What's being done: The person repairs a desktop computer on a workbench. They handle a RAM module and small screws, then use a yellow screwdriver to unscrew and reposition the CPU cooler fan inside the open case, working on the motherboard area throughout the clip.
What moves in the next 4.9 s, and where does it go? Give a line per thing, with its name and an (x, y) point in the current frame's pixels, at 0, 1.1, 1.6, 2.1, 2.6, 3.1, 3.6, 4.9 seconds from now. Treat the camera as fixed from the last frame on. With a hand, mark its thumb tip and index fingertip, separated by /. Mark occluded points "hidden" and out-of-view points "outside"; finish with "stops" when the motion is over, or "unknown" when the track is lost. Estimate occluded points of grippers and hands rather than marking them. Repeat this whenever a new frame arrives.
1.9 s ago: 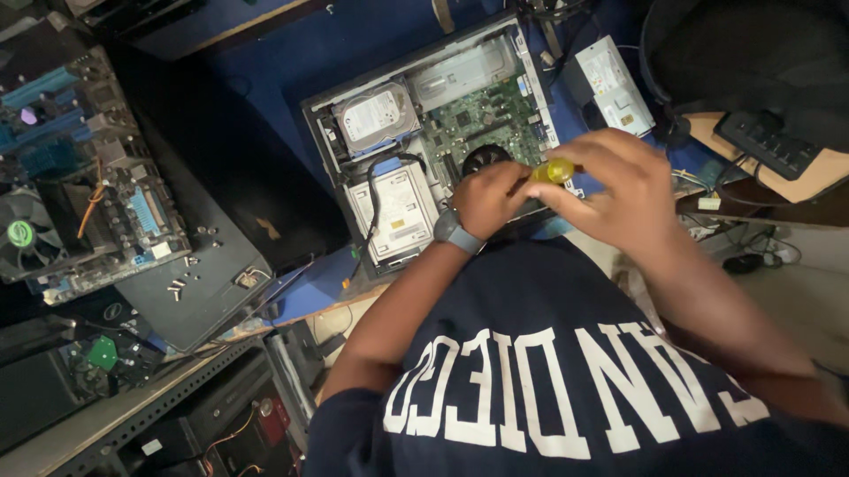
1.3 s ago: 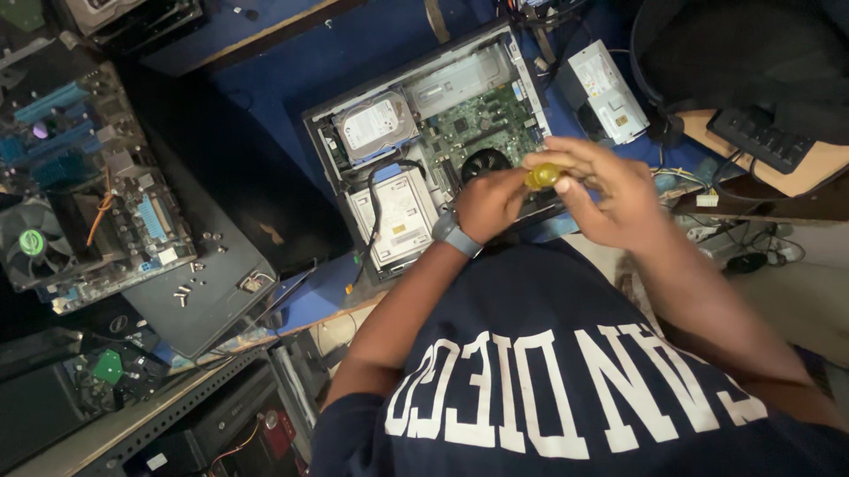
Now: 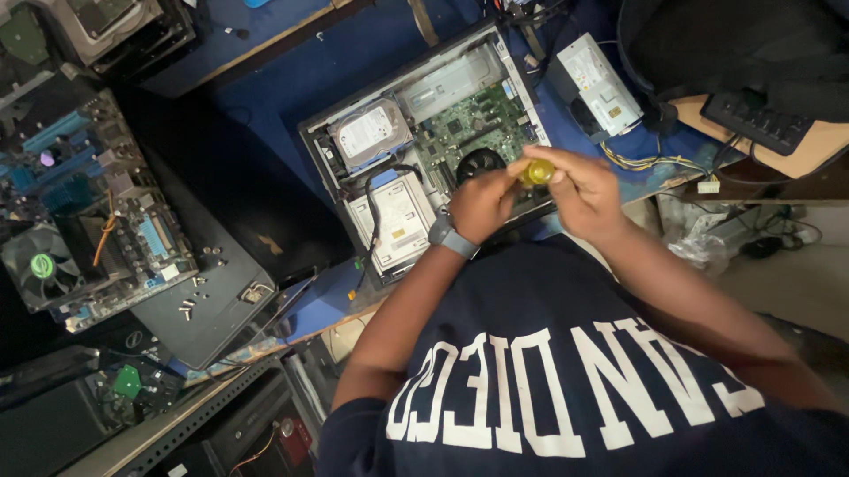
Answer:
yellow-handled screwdriver: (535, 174) (538, 174) (513, 141) (492, 118) (488, 120) (492, 127) (496, 135) hidden
left hand: (519, 186)/(521, 176) (524, 191)/(527, 179) (488, 167)/(489, 147) (476, 151)/(478, 134) (479, 151)/(481, 137) (478, 169)/(484, 150) (489, 155)/(488, 136) (478, 146)/(480, 128)
right hand: (550, 171)/(531, 146) (534, 180)/(526, 130) (496, 153)/(497, 116) (476, 129)/(473, 94) (475, 130)/(467, 97) (458, 155)/(485, 167) (442, 133)/(468, 127) (453, 82)/(499, 120)

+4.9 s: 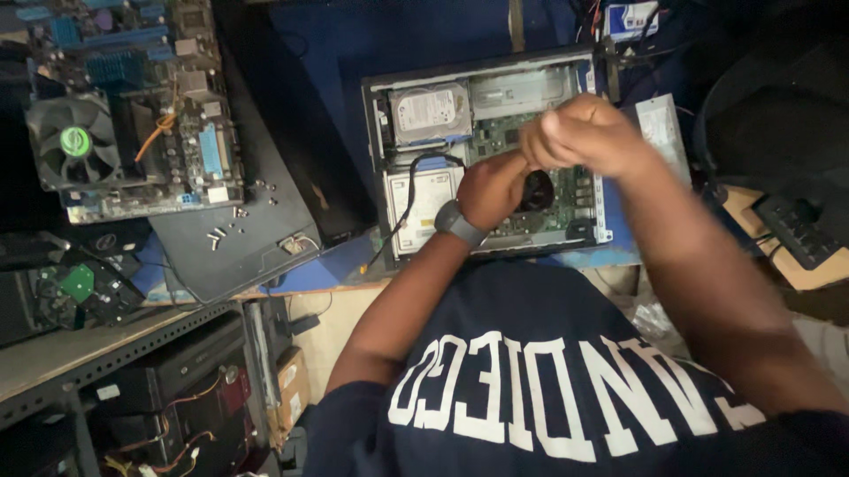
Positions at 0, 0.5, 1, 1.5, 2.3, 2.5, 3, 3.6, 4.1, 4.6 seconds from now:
yellow-handled screwdriver: hidden hidden (566, 166) (554, 146) (537, 114) (532, 130) (524, 163) (521, 148) (505, 143) (524, 187)
left hand: (529, 167)/(537, 151) (533, 169)/(536, 156) (525, 182)/(534, 172) (517, 185)/(519, 176) (522, 155)/(520, 133) (519, 157)/(516, 141) (512, 174)/(507, 165) (503, 181)/(503, 172) (500, 169)/(500, 154) (502, 214)/(510, 184)
right hand: (554, 105)/(575, 155) (541, 128)/(572, 166) (537, 136)/(571, 178) (506, 161)/(531, 179) (513, 121)/(522, 117) (501, 137)/(516, 134) (487, 173)/(508, 166) (493, 157)/(511, 159) (495, 164)/(505, 123) (520, 206)/(517, 172)

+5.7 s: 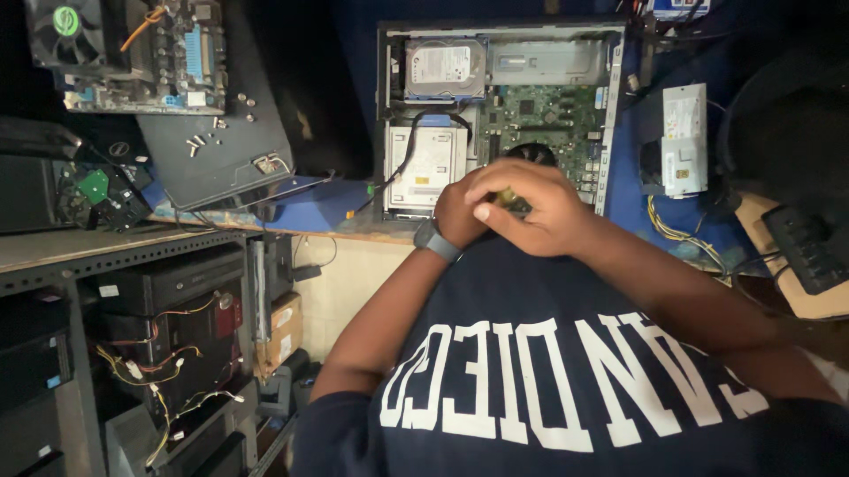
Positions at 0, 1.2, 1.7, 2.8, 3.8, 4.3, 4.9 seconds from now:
yellow-handled screwdriver: (505, 197) (525, 195) (538, 179) hidden hidden (542, 200) hidden
left hand: (503, 198)/(503, 175) (520, 200)/(523, 185) (520, 193)/(528, 178) (523, 204)/(525, 194) stops
right hand: (480, 207)/(475, 196) (489, 197)/(508, 200) (492, 195)/(511, 188) (497, 186)/(510, 193) (503, 172)/(521, 203) (531, 176)/(536, 211) (517, 164)/(524, 200)

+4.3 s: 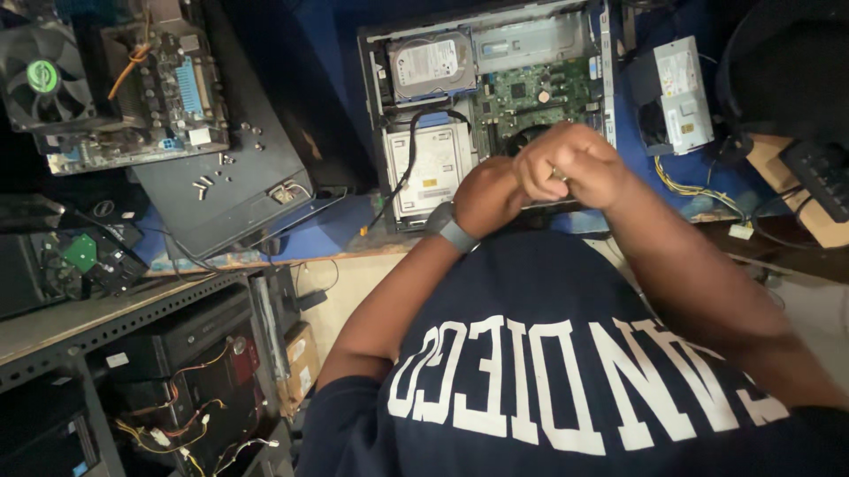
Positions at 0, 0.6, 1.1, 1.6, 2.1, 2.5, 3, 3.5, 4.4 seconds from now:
yellow-handled screwdriver: (557, 174) hidden hidden hidden hidden (532, 172) (537, 172) (551, 170) (577, 111)
left hand: (527, 189)/(536, 176) (526, 183)/(530, 173) (527, 188)/(536, 176) (529, 193)/(534, 177) (531, 188)/(534, 175) (524, 182)/(520, 170) (520, 178)/(520, 150) (522, 188)/(526, 168) (545, 143)/(552, 121)
right hand: (554, 148)/(561, 184) (535, 139)/(545, 176) (553, 164)/(580, 192) (540, 163)/(567, 192) (532, 160)/(554, 181) (500, 188)/(527, 162) (517, 178)/(539, 151) (534, 189)/(541, 145) (572, 120)/(581, 75)

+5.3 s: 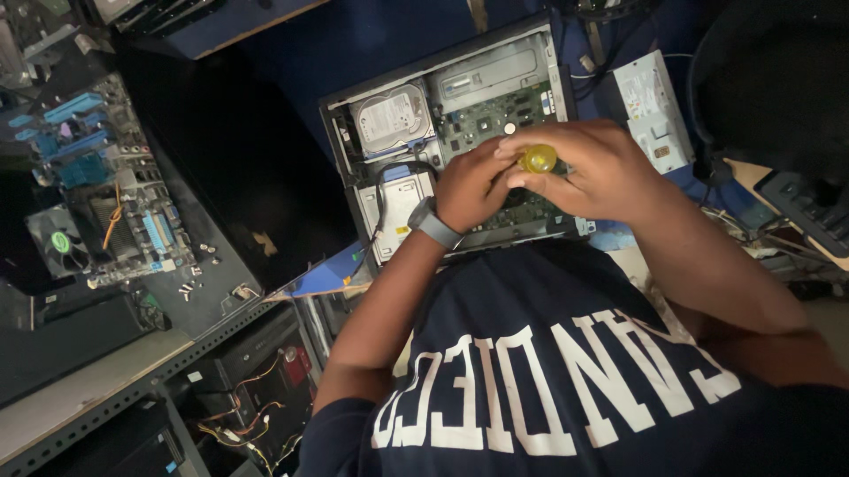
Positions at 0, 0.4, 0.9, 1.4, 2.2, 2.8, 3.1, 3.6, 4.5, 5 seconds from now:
yellow-handled screwdriver: (536, 160) (537, 156) (525, 172) (513, 171) (519, 166) (562, 186) (556, 195) (553, 198) (550, 203) (565, 206)
left hand: (516, 172)/(526, 149) (516, 175)/(524, 153) (517, 174)/(516, 155) (521, 175)/(519, 157) (514, 173)/(519, 151) (541, 204)/(548, 188) (536, 205)/(544, 186) (534, 207)/(546, 187) (538, 204)/(547, 184) (554, 206)/(562, 187)
right hand: (512, 185)/(508, 146) (513, 183)/(509, 142) (500, 196)/(511, 151) (503, 206)/(503, 156) (513, 207)/(510, 145) (553, 218)/(556, 159) (551, 222)/(551, 170) (549, 222)/(546, 174) (556, 228)/(552, 193) (551, 241)/(557, 196)

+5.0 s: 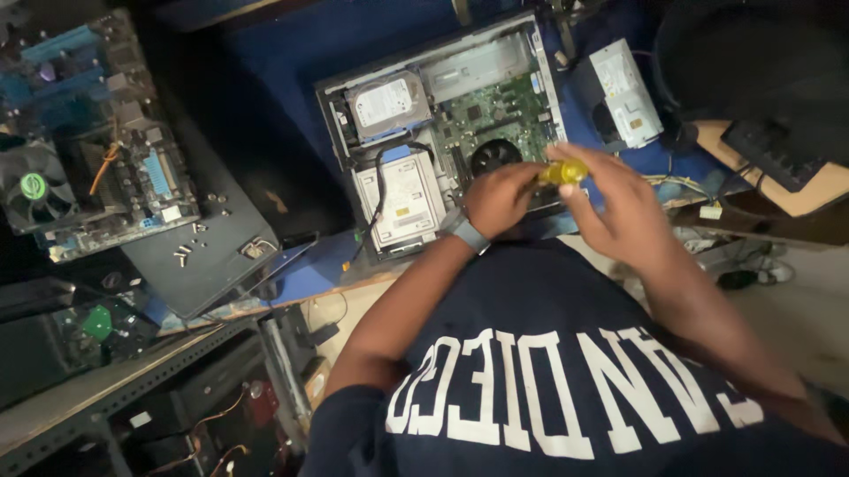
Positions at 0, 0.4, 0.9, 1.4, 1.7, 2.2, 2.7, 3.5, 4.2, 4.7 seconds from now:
yellow-handled screwdriver: (558, 174) (590, 182) (521, 123) (524, 106) (513, 109) (513, 114) (516, 115) (494, 124) (506, 120) (462, 139)
left hand: (540, 187)/(546, 168) (560, 188)/(571, 172) (500, 153)/(504, 136) (485, 145)/(491, 130) (491, 141)/(495, 127) (495, 143)/(499, 127) (494, 143)/(500, 127) (498, 149)/(496, 128) (508, 144)/(503, 131) (490, 149)/(477, 140)
right hand: (558, 193)/(565, 144) (580, 193)/(598, 152) (517, 138)/(513, 91) (517, 121)/(515, 62) (508, 121)/(502, 66) (505, 126)/(495, 74) (509, 128)/(500, 77) (494, 135)/(477, 98) (503, 134)/(488, 87) (526, 186)/(510, 127)

